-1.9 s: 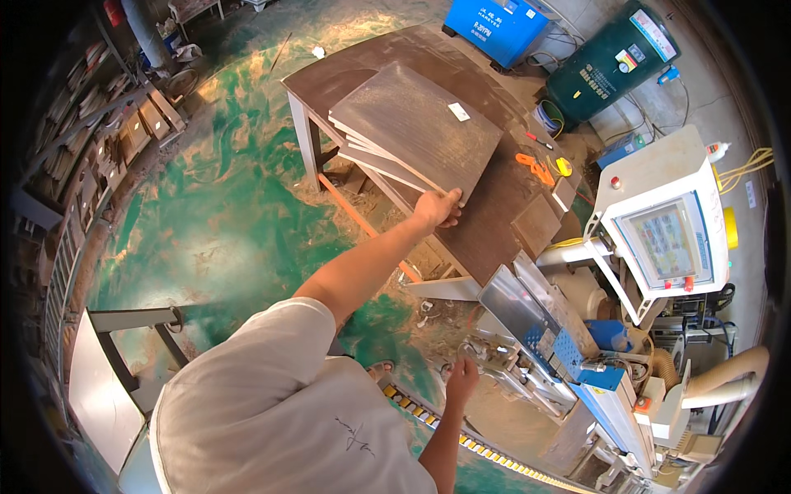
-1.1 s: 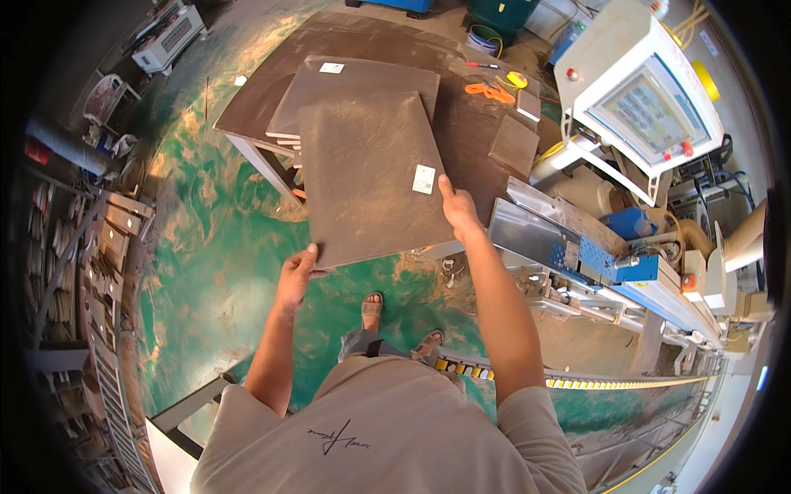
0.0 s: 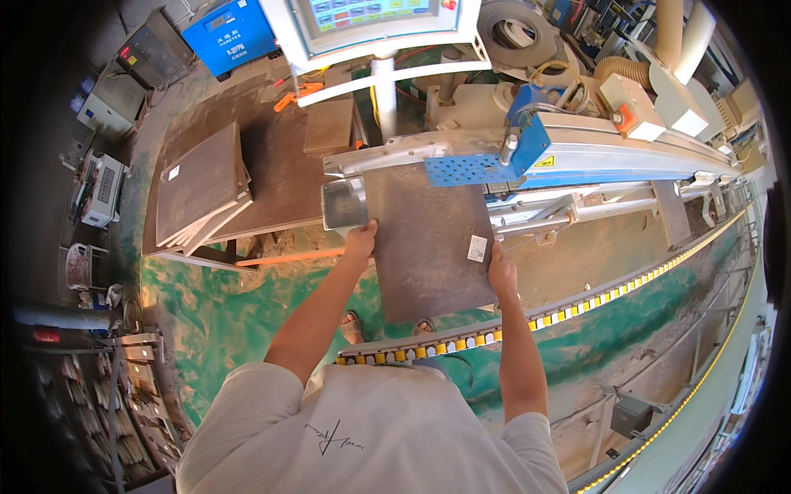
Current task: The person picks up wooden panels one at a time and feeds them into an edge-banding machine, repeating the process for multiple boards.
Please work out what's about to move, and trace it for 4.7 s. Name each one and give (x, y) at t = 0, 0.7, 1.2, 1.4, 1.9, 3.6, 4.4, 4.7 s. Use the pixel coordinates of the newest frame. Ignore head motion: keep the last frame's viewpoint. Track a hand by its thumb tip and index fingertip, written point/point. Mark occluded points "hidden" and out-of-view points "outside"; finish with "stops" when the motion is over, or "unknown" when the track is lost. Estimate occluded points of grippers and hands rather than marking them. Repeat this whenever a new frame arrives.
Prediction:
large brown wooden panel with white label: (430, 241) (520, 237) (551, 236) stops
large brown wooden panel with white label: (200, 183) (200, 183) (200, 183) (200, 183) (187, 207) (416, 243) (501, 241) (529, 236)
left hand: (375, 220)/(379, 227) (451, 207)/(451, 213) (443, 201)/(452, 217) (319, 206)/(316, 207) (229, 217)/(219, 222) (363, 224)/(369, 227) (437, 212)/(439, 216) (470, 204)/(469, 210)
right hand: (497, 242)/(494, 258) (558, 234)/(555, 247) (506, 304)/(500, 309) (463, 312)/(457, 319) (299, 262)/(298, 256) (486, 248)/(484, 264) (549, 235)/(544, 253) (561, 252)/(568, 249)

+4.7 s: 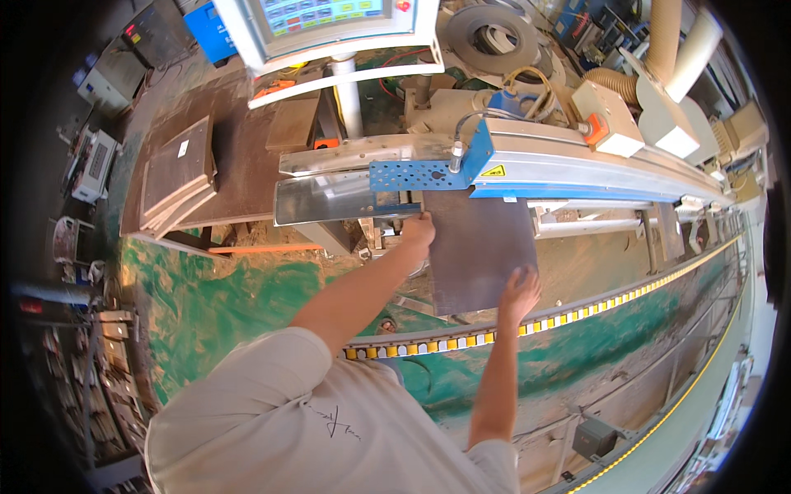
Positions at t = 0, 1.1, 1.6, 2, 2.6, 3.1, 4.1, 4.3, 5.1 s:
large brown wooden panel with white label: (482, 249) (644, 237) (644, 237) (644, 237) (644, 237) (644, 237) (644, 237) hidden hidden
small brown panel with corner holes: (177, 164) (150, 182) (165, 225) (221, 260) (345, 229) (432, 234) (461, 241) stops
large brown wooden panel with white label: hidden (176, 171) (176, 171) (176, 171) (176, 171) (176, 171) (176, 171) (173, 176) (172, 233)
left hand: (426, 212)/(425, 217) (211, 186)/(201, 173) (176, 256)/(174, 246) (230, 254)/(243, 259) (324, 222)/(328, 235) (378, 215)/(379, 230) (279, 194)/(276, 194) (202, 183)/(199, 191) (173, 280)/(180, 280)
right hand: (515, 270)/(524, 267) (293, 268)/(301, 263) (245, 207)/(263, 214) (318, 250)/(336, 262) (421, 230)/(428, 240) (478, 222)/(477, 239) (398, 312)/(400, 316) (404, 312)/(410, 317) (226, 219)/(237, 216)

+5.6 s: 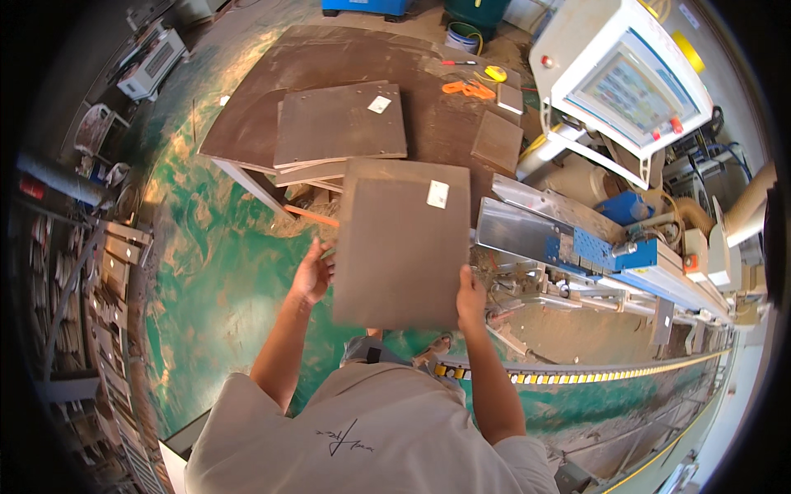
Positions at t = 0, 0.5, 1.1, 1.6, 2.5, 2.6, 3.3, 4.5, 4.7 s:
large brown wooden panel with white label: (403, 245) (542, 291) (597, 309) (627, 326) stops
brown drilled panel with white label: (341, 123) (341, 123) (341, 123) (341, 123) (341, 123) (337, 129) (379, 203) (527, 255) (541, 264)
left hand: (320, 239)/(343, 244) (489, 254)/(485, 259) (529, 264)/(524, 266) (563, 273)/(557, 274) (384, 149)/(367, 158) (386, 150)/(383, 161) (332, 239)/(345, 245) (484, 244)/(476, 248) (504, 250)/(497, 254)
right hand: (467, 268)/(458, 273) (561, 306)/(550, 316) (591, 306)/(577, 318) (622, 318)/(619, 319) (494, 335)/(491, 333) (473, 326)/(471, 325) (417, 258)/(414, 255) (539, 309)/(557, 309) (558, 312)/(572, 313)

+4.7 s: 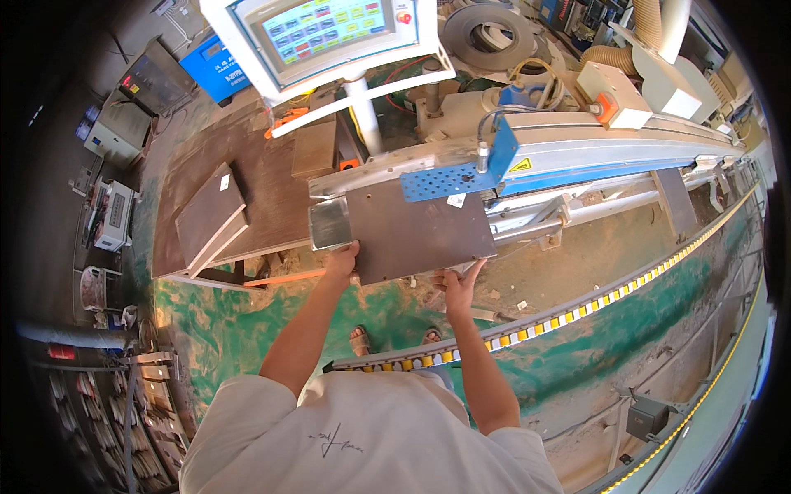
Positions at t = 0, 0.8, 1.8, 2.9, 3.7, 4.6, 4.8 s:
brown drilled panel with white label: (420, 228) (501, 215) (656, 191) (656, 191) (656, 191) hidden hidden
brown drilled panel with white label: (209, 212) (209, 212) (196, 229) (302, 253) (445, 222) (459, 232) (459, 232)
left hand: (357, 240)/(361, 245) (446, 214)/(447, 226) (247, 232)/(236, 223) (288, 268)/(300, 270) (379, 240)/(383, 246) (361, 256)/(365, 266) (288, 272)/(287, 270)
right hand: (450, 272)/(484, 261) (497, 285)/(501, 274) (297, 285)/(300, 285) (408, 294)/(425, 287) (478, 264)/(507, 253) (436, 322)/(434, 314) (414, 324)/(412, 318)

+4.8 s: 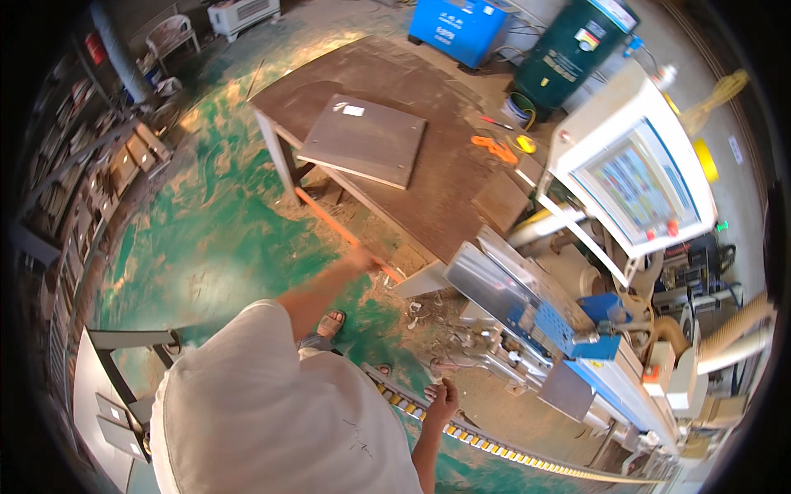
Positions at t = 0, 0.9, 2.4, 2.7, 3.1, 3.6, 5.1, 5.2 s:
brown labeled panel with curved cutout: (363, 140) (356, 197) (483, 328) (499, 344) (523, 368) (558, 359) hidden hidden
left hand: (382, 252)/(380, 249) (335, 267)/(337, 272) (465, 298)/(458, 300) (489, 314)/(483, 317) (517, 334)/(511, 335) (533, 322)/(531, 322) (137, 424)/(152, 432) (136, 421)/(150, 428)
right hand: (443, 385)/(443, 378) (365, 249)/(360, 254) (524, 367)/(505, 376) (539, 376)/(521, 385) (560, 411)/(556, 410) outside (122, 401)/(116, 399) (120, 399)/(116, 396)

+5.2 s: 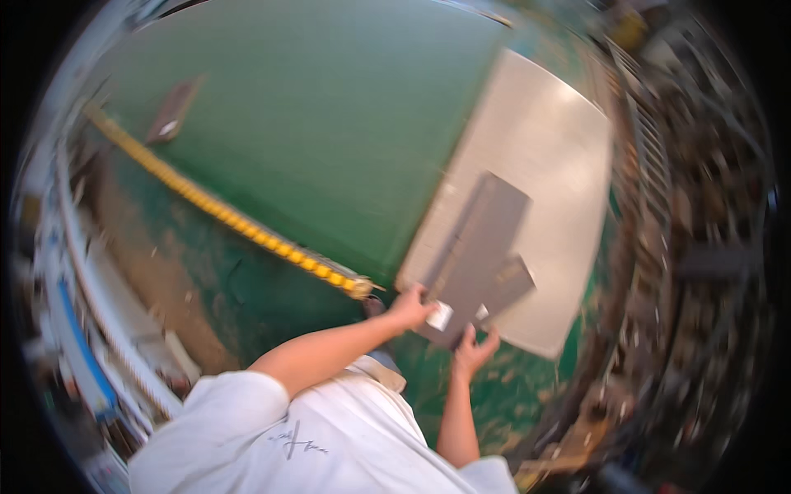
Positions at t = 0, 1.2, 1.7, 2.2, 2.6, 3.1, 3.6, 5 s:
bunch of narrow brown boards: (477, 262) (195, 414) outside outside outside stops
rectangular brown panel with clustered holes: (176, 109) (176, 109) (176, 109) (176, 109) (176, 109) (436, 197) (175, 309) (144, 404)
left hand: (437, 303)/(422, 288) (246, 419)/(247, 390) outside outside (274, 446)/(273, 441) (247, 387)/(249, 387) (145, 398)/(154, 394) (160, 434)/(166, 430)
right hand: (472, 325)/(490, 319) (237, 415)/(230, 374) (244, 464)/(235, 449) (307, 403)/(307, 392) (399, 264)/(397, 255) (438, 203)/(431, 197) (144, 348)/(141, 335) (113, 373)/(120, 373)

